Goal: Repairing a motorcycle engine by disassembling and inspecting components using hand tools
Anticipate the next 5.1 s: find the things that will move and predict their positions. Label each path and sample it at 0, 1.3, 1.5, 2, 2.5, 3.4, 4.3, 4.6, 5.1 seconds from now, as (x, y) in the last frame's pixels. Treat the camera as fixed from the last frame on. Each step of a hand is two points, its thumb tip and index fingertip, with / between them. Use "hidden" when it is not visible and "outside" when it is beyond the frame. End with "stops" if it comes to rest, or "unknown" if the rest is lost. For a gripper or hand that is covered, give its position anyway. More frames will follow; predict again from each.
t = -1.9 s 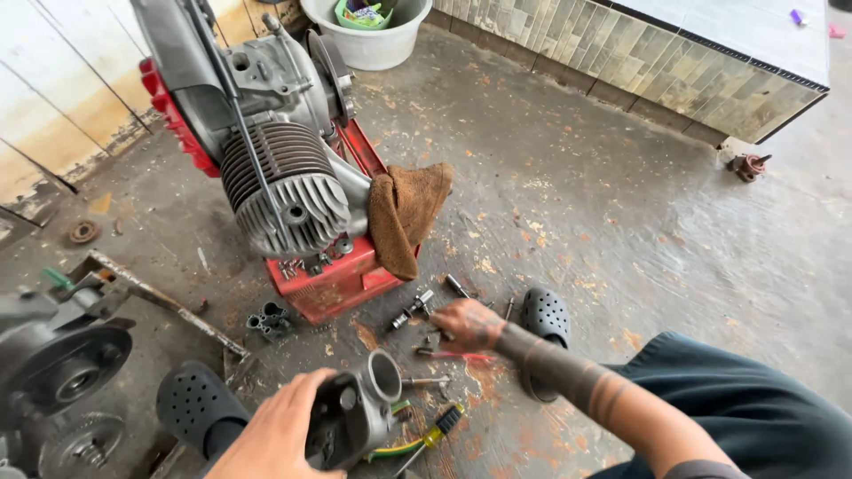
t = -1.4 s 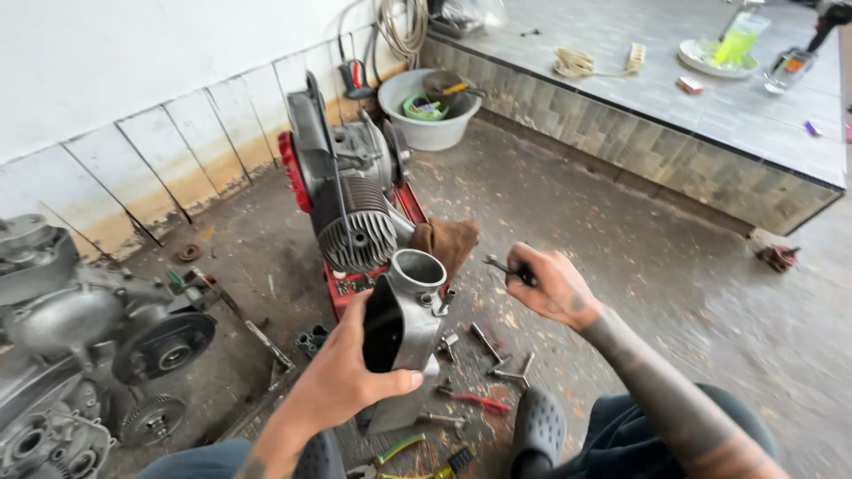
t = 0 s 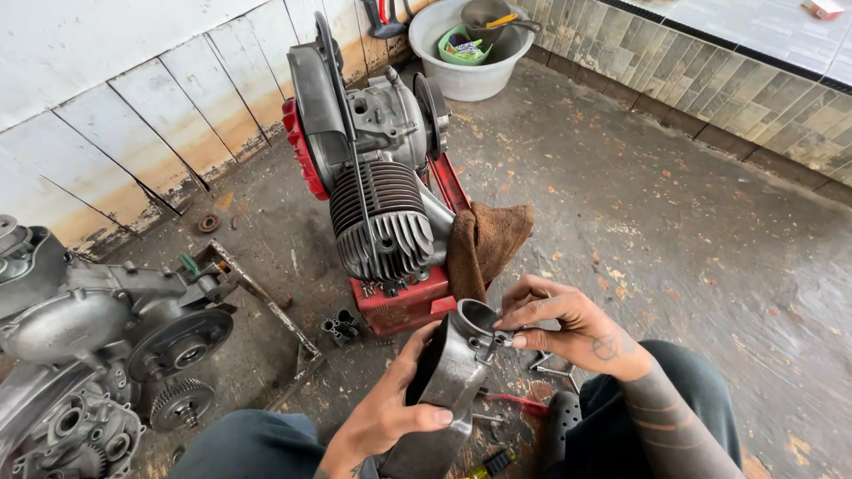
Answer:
grey metal carburetor air box: (450, 379) (429, 345) (431, 348) (474, 376) (405, 342) (469, 374) (429, 349) (452, 364) (459, 373)
open-end wrench: (522, 334) (494, 341) (497, 358) (523, 321) (490, 297) (523, 328) (509, 342) (516, 330) (531, 323)
left hand: (437, 416)/(452, 324) (446, 383)/(405, 311) (447, 386)/(411, 314) (471, 429)/(449, 340) (423, 384)/(393, 303) (473, 426)/(442, 339) (447, 386)/(402, 318) (460, 411)/(430, 329) (461, 431)/(443, 335)
right hand: (511, 345)/(496, 331) (546, 357)/(505, 362) (526, 382)/(495, 365) (519, 310)/(515, 258) (523, 296)/(511, 283) (520, 313)/(520, 313) (503, 358)/(499, 341) (522, 334)/(521, 326) (535, 291)/(540, 294)

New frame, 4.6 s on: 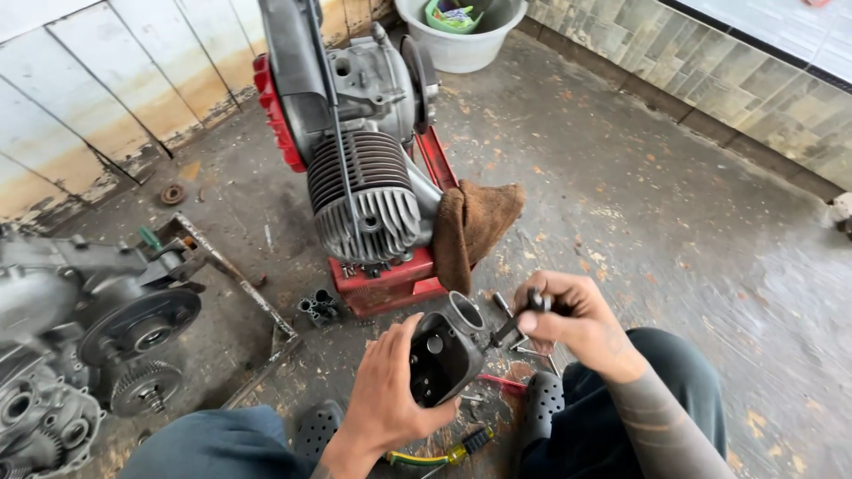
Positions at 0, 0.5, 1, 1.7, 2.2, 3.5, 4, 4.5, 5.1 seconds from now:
grey metal carburetor air box: (445, 353) (453, 362) (406, 326) (407, 335) (423, 338) (457, 354) (444, 342) (405, 323) (426, 329)
open-end wrench: (515, 321) (529, 312) (495, 309) (503, 285) (495, 300) (515, 318) (529, 291) (485, 293) (484, 332)
left hand: (452, 401)/(422, 316) (454, 422)/(437, 323) (418, 368)/(385, 285) (420, 371)/(399, 288) (428, 386)/(414, 295) (459, 402)/(433, 321) (455, 396)/(429, 305) (426, 366)/(386, 293) (437, 370)/(402, 300)
right hand: (521, 324)/(521, 316) (535, 279)/(540, 283) (520, 288)/(526, 290) (529, 305)/(500, 283) (508, 312)/(490, 306) (500, 337)/(492, 312) (553, 257)/(546, 249) (516, 303)/(525, 298) (500, 368)/(468, 341)

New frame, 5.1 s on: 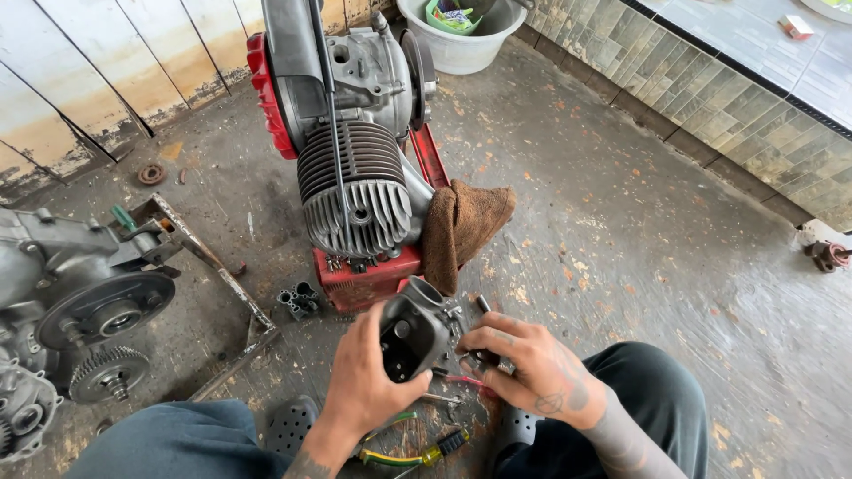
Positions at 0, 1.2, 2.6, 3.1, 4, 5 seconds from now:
grey metal carburetor air box: (417, 333) (393, 325) (439, 343) (452, 357) (449, 349) (413, 335)
open-end wrench: (479, 341) (476, 295) (497, 352) (533, 316) (510, 354) (505, 326)
left hand: (425, 376)/(394, 302) (413, 359)/(377, 286) (447, 388)/(424, 314) (451, 416)/(444, 320) (453, 397)/(434, 314) (429, 375)/(402, 296)
right hand: (494, 378)/(463, 349) (497, 317)/(483, 293) (475, 370)/(471, 350) (539, 285)/(544, 295) (480, 374)/(485, 359) (503, 349)/(513, 334)

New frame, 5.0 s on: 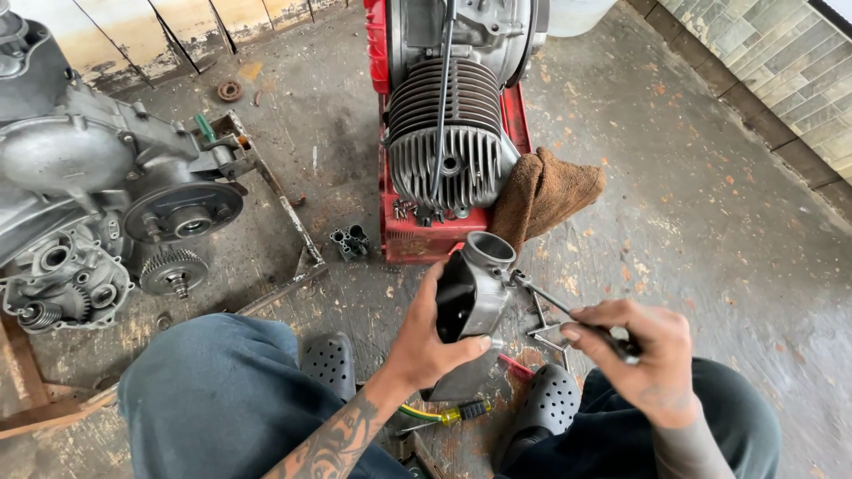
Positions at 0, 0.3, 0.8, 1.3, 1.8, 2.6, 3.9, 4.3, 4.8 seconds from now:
grey metal carburetor air box: (470, 303) (495, 320) (505, 327) (505, 339) (476, 309) (511, 329) (512, 336) (507, 325) (496, 314)
open-end wrench: (572, 315) (553, 343) (617, 309) (595, 304) (568, 314) (618, 310) (591, 305) (604, 299) (586, 328)
left hand: (481, 347)/(465, 261) (498, 365)/(487, 287) (498, 382)/(498, 287) (491, 393)/(508, 289) (488, 349)/(475, 267) (500, 388)/(503, 290) (500, 393)/(505, 297) (504, 386)/(501, 286) (501, 361)/(486, 278)
right hand: (564, 338)/(581, 325) (533, 348)/(541, 335) (643, 297)/(648, 300) (610, 276)/(608, 292) (567, 334)/(564, 318) (655, 259)/(639, 283) (601, 282)/(589, 293) (630, 275)/(616, 276) (562, 332)/(573, 322)

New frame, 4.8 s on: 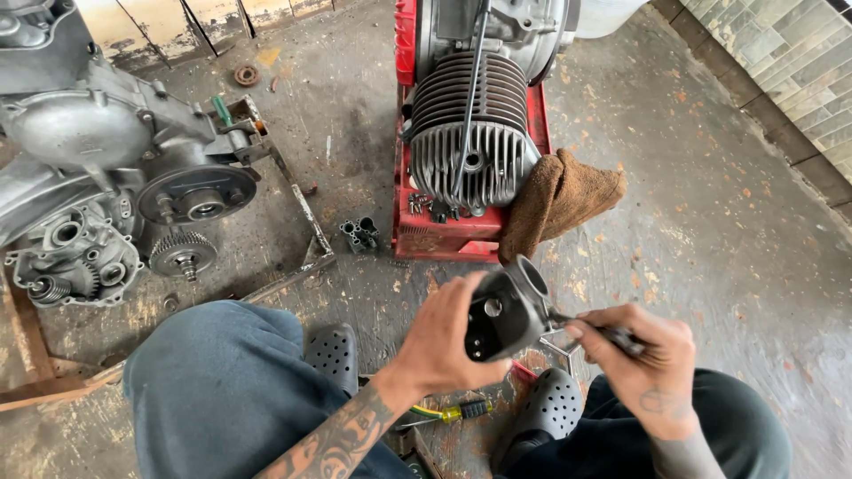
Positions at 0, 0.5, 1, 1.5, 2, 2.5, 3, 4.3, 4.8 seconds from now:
grey metal carburetor air box: (505, 313) (528, 335) (496, 305) (526, 333) (516, 328) (504, 319) (487, 307) (491, 338) (488, 348)
open-end wrench: (596, 331) (627, 313) (600, 319) (629, 306) (598, 336) (623, 299) (629, 279) (588, 308) (591, 307)
left hand: (508, 360)/(497, 276) (515, 390)/(520, 286) (508, 353)/(486, 267) (520, 391)/(517, 289) (515, 377)/(509, 294) (503, 360)/(501, 273) (488, 351)/(486, 256) (472, 347)/(522, 288) (467, 348)/(507, 307)
right hand: (572, 335)/(583, 325) (646, 287)/(640, 289) (593, 342)/(601, 324) (660, 277)/(647, 279) (574, 345)/(573, 334) (658, 289)/(649, 297) (670, 299)/(660, 286) (604, 326)/(589, 307) (608, 320)/(596, 303)

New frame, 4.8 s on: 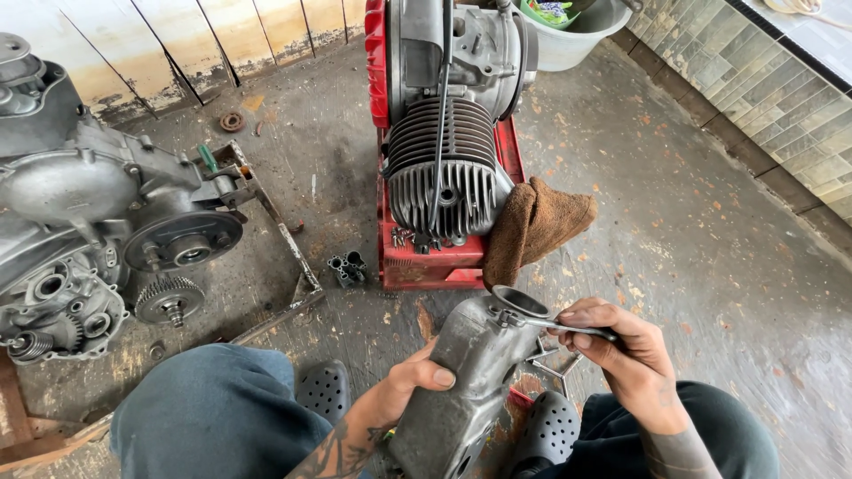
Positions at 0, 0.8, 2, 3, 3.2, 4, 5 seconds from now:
grey metal carburetor air box: (466, 375) (469, 353) (468, 335) (436, 386) (432, 402) (460, 427) (409, 419)
open-end wrench: (562, 327) (559, 318) (527, 342) (468, 356) (458, 359) stops
left hand: (444, 377)/(484, 333) (473, 376)/(474, 297) (444, 381)/(451, 291) (405, 413)/(441, 357) (402, 433)/(449, 373) (444, 412)/(428, 395) (400, 419)/(380, 385)
right hand: (577, 339)/(564, 323) (562, 330)/(554, 311) (529, 354)/(525, 340) (457, 352)/(429, 345) (472, 401)/(445, 368) (503, 468)/(474, 431) (517, 378)/(516, 362)

